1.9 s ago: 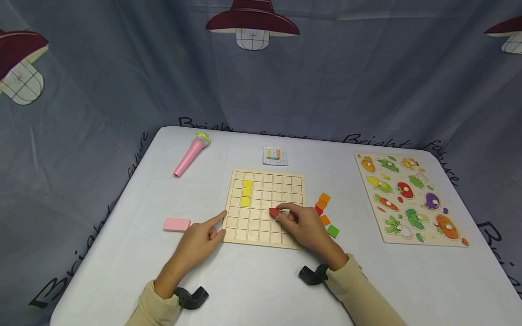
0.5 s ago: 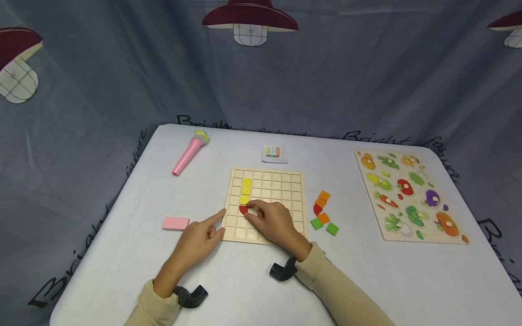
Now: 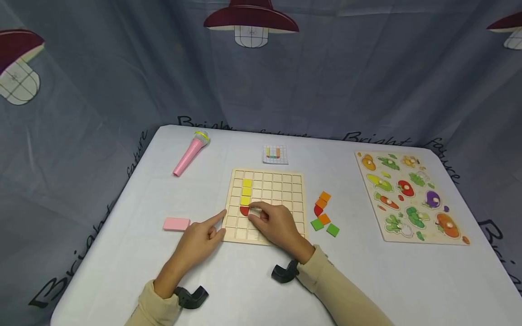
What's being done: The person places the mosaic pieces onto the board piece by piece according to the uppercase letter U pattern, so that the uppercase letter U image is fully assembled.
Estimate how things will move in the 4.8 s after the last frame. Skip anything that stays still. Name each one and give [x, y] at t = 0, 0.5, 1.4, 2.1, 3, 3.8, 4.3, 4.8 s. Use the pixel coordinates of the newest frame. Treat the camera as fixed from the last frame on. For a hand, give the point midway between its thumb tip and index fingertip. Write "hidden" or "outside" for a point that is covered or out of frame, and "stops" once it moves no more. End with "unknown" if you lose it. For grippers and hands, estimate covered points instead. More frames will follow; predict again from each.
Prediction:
green square mosaic piece: [316, 225] [316, 225] [316, 225] [316, 225] [317, 224] [317, 223] [304, 223] [288, 223]
right hand: [253, 213] [259, 214] [302, 224] [334, 223] [325, 231] [325, 230] [313, 228] [296, 227]

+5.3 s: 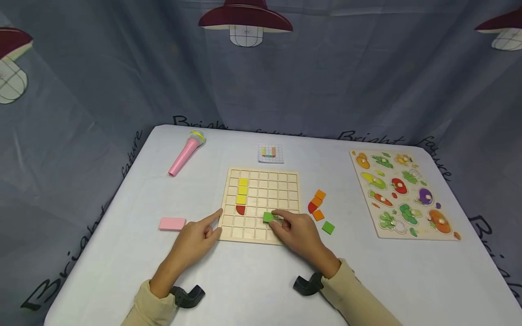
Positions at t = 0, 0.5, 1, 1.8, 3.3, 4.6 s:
green square mosaic piece: [268, 217] [258, 213] [251, 210] stops
right hand: [276, 220] [266, 215] [259, 211] [259, 212] [328, 231] [338, 232]

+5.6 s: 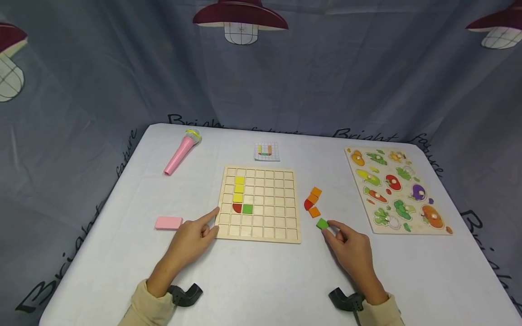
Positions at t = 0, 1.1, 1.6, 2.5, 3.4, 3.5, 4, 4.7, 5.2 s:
green square mosaic piece: [322, 224] [289, 219] [268, 212] [258, 210] stops
right hand: [332, 229] [297, 223] [275, 215] [265, 211] [266, 210] [266, 211] [269, 211] [299, 206] [315, 209]

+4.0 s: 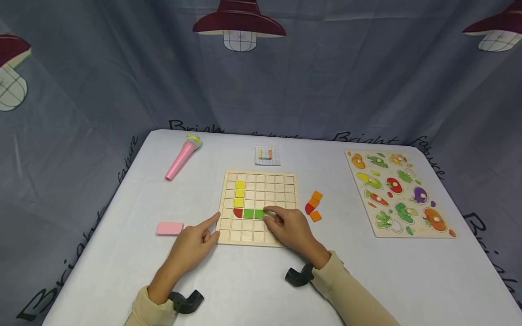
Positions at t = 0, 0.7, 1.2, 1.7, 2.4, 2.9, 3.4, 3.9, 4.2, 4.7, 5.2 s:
right hand: [270, 215] [300, 210] [316, 213] [315, 212] [313, 213] [316, 213] [311, 213] stops

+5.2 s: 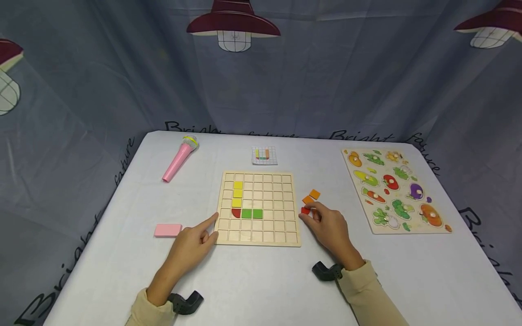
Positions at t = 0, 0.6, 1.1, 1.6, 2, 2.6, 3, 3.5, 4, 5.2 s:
red quarter-circle mosaic piece: [305, 211] [301, 209] [285, 211] [270, 212] stops
right hand: [308, 213] [304, 212] [287, 214] [272, 216] [270, 216] [270, 216] [275, 216] [297, 216] [319, 216] [321, 216]

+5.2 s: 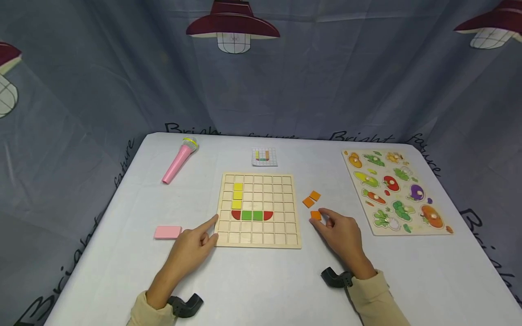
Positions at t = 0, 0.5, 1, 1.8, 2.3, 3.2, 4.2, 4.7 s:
orange square mosaic piece: [316, 216] [315, 215] [304, 215] [278, 208] [270, 206] stops
right hand: [321, 218] [319, 218] [310, 218] [282, 210] [273, 208] [272, 206] [298, 203] [316, 206]

